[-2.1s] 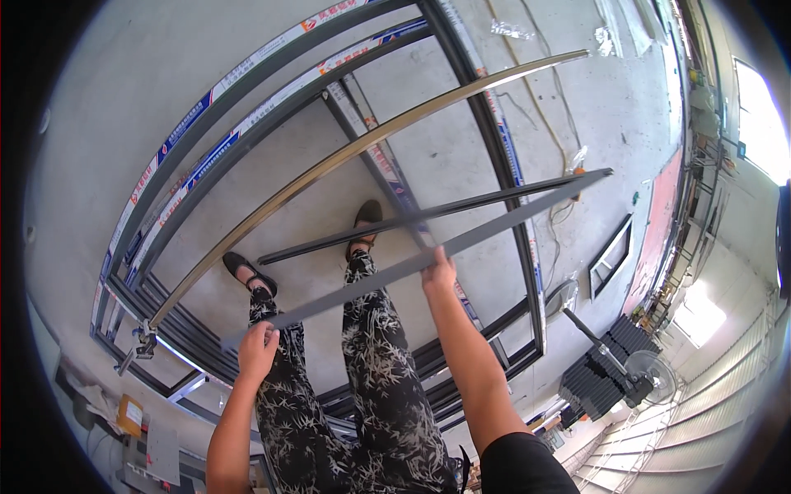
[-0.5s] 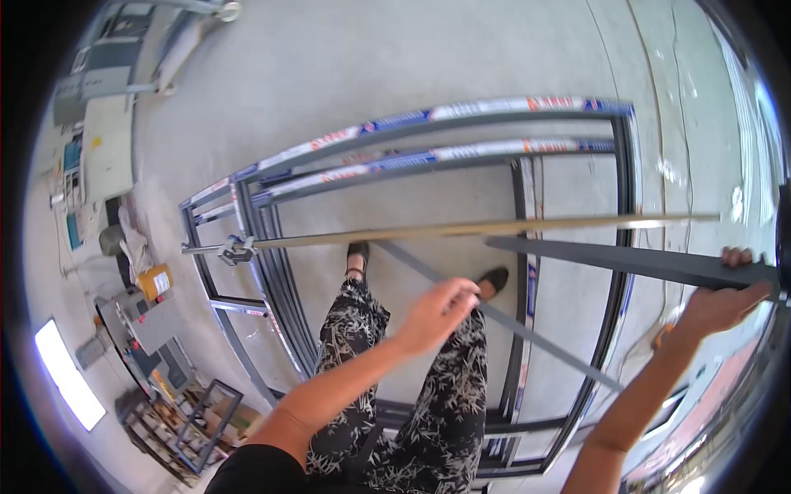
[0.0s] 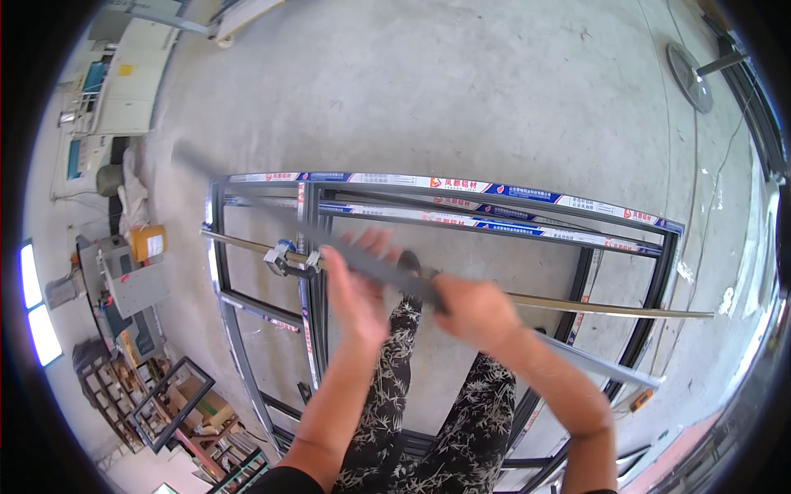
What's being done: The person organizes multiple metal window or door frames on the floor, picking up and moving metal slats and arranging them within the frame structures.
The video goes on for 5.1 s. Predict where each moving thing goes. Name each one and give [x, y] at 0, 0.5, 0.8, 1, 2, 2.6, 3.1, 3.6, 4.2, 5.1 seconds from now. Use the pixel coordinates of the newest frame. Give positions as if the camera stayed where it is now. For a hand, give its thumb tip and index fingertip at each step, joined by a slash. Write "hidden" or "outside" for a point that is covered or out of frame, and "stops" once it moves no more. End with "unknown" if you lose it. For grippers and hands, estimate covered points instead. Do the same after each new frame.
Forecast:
long gray metal slat: [377, 268] [443, 289] [466, 246] [468, 233] [443, 220] [438, 207] [396, 202] [383, 196] [380, 195] [434, 203]
left hand: [321, 254]/[352, 242] [285, 255]/[307, 262] [318, 228]/[338, 233] [305, 215]/[323, 217] [347, 208]/[357, 207] [354, 199]/[363, 200] [323, 198]/[334, 199] [329, 190]/[339, 194] [332, 191]/[339, 194] [359, 199]/[357, 175]
right hand: [437, 312]/[445, 293] [520, 286]/[513, 287] [540, 243]/[537, 245] [555, 231]/[552, 232] [565, 221]/[557, 221] [549, 214]/[544, 222] [384, 211]/[379, 177] [389, 203]/[384, 180] [366, 196]/[376, 185] [365, 197]/[366, 190]

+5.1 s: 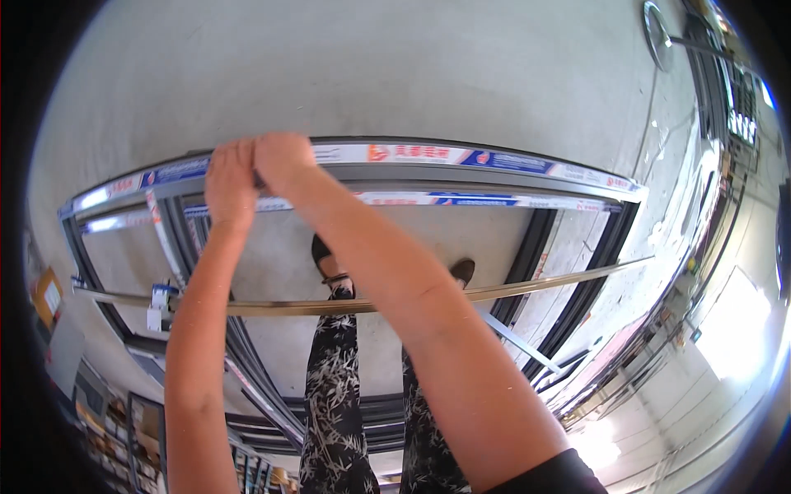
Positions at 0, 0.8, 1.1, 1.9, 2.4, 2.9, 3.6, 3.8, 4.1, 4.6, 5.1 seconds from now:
long gray metal slat: [389, 173] [501, 169] [523, 174] [523, 174] [523, 174] [523, 174] hidden hidden hidden hidden hidden
long gray metal slat: [494, 325] [494, 325] [494, 325] [435, 342] [388, 481] outside outside outside outside [425, 483] [422, 473]
left hand: [258, 180]/[248, 142] [479, 172]/[487, 142] [479, 172]/[486, 143] [456, 135]/[477, 96] [247, 329]/[236, 297] [493, 365]/[492, 357] outside/[425, 492] outside outside/[448, 489] [482, 472]/[473, 466] [474, 481]/[470, 472]
right hand: [267, 174]/[267, 161] [522, 178]/[519, 157] [524, 216]/[531, 206] [451, 358]/[452, 355] [392, 475]/[400, 475] outside outside outside outside [412, 488]/[415, 484] [400, 461]/[401, 459]

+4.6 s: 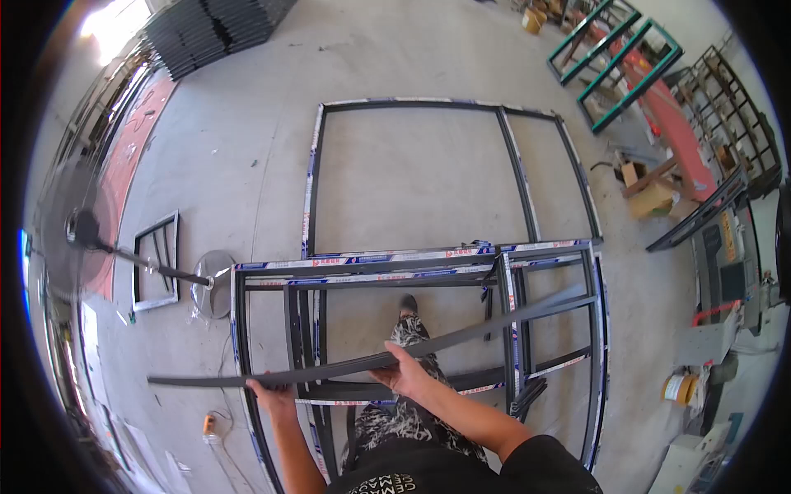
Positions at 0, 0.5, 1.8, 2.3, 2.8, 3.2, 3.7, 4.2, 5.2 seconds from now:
long gray metal slat: [358, 364] [350, 317] [351, 305] [351, 299] [353, 301] [364, 303] stops
left hand: [246, 381]/[265, 372] [237, 340]/[253, 336] [240, 311]/[250, 319] [277, 296]/[286, 298] [290, 284]/[297, 285] [297, 286]/[306, 288] [296, 280]/[303, 283] stops
right hand: [386, 344]/[379, 352] [391, 298]/[389, 304] [386, 290]/[386, 292] [399, 286]/[398, 291] [416, 277]/[413, 279] [419, 279]/[417, 279] [416, 272]/[415, 275] stops

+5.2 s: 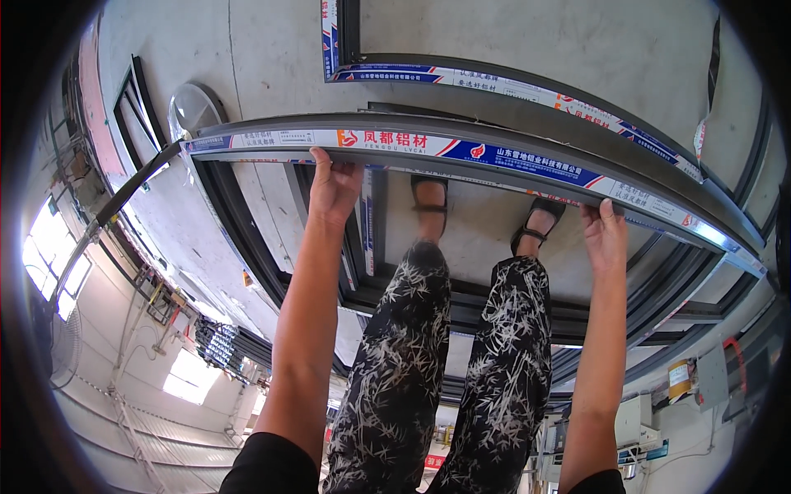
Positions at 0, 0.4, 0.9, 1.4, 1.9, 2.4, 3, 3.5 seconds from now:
long gray metal slat: [470, 174] [472, 177] [465, 177] [474, 174] [504, 172] [492, 169] [473, 173] [608, 207]
left hand: [314, 150]/[337, 138] [311, 149]/[337, 137] [306, 151]/[323, 141] [307, 149]/[322, 137] [299, 142]/[311, 134] [311, 129]/[338, 125] [274, 127]/[297, 135] [343, 283]/[330, 264]
right hand: [607, 199]/[606, 186] [630, 198]/[613, 182] [623, 208]/[612, 192] [620, 197]/[609, 187] [689, 198]/[674, 202] [706, 209]/[689, 204] [635, 235]/[617, 230] [450, 391]/[469, 379]

